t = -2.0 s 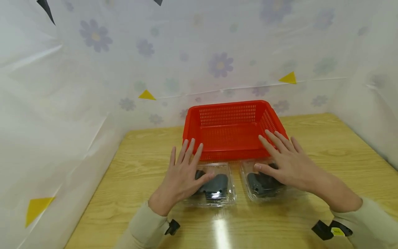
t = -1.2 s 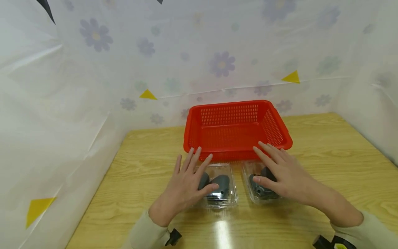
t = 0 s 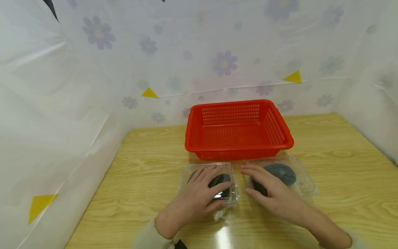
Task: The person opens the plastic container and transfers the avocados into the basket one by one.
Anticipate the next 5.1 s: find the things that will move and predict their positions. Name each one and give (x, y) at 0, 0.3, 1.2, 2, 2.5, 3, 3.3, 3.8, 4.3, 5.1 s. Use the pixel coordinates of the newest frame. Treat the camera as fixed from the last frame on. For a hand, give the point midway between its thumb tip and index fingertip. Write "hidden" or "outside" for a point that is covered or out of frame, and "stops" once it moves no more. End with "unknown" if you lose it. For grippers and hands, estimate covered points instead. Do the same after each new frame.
left hand: (232, 193) (233, 199) (238, 202) (237, 196) stops
right hand: (242, 180) (239, 190) (240, 201) (238, 199) stops

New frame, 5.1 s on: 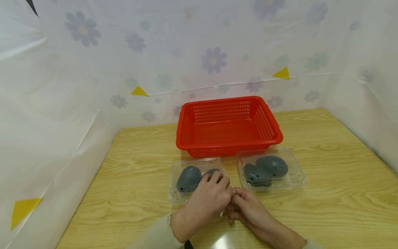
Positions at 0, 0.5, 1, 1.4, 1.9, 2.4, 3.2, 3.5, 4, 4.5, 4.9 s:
left hand: (228, 191) (229, 189) (231, 188) (229, 180) (235, 190) (213, 184) (211, 181) (209, 178) (203, 168) (194, 163) (190, 173)

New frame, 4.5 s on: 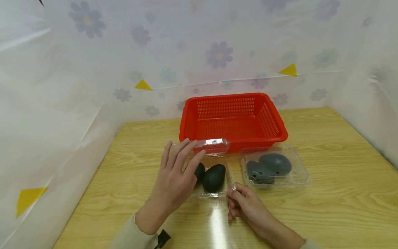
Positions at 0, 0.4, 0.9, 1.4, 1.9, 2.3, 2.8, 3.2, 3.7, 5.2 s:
dark green avocado: (214, 178) (214, 178) (214, 178) (214, 178) (214, 178) (214, 178) (212, 180) (213, 180) (211, 180) (235, 166)
left hand: (198, 158) (193, 168) (197, 176) (198, 178) stops
right hand: (230, 195) (229, 195) (231, 198) (237, 203) (233, 185) (225, 178) (214, 181) (211, 187) (211, 187) (231, 172)

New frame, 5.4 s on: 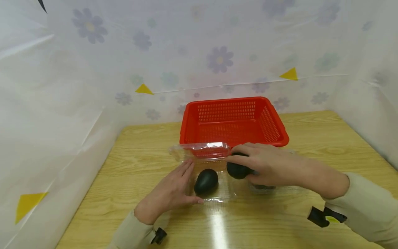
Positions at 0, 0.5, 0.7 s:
dark green avocado: (239, 165) (249, 153) (252, 147)
right hand: (237, 170) (246, 158) (248, 153)

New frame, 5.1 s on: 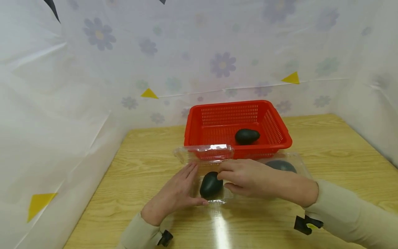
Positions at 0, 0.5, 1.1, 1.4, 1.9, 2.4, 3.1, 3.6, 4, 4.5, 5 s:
dark green avocado: (211, 185) (211, 187) (211, 188) (211, 188) (210, 187) (212, 183) (223, 178) (234, 178) (241, 175) (248, 163) (253, 154)
right hand: (223, 184) (211, 187) (207, 186) (209, 187) (208, 189) (210, 185) (220, 180) (230, 179) (238, 176) (245, 164) (250, 156)

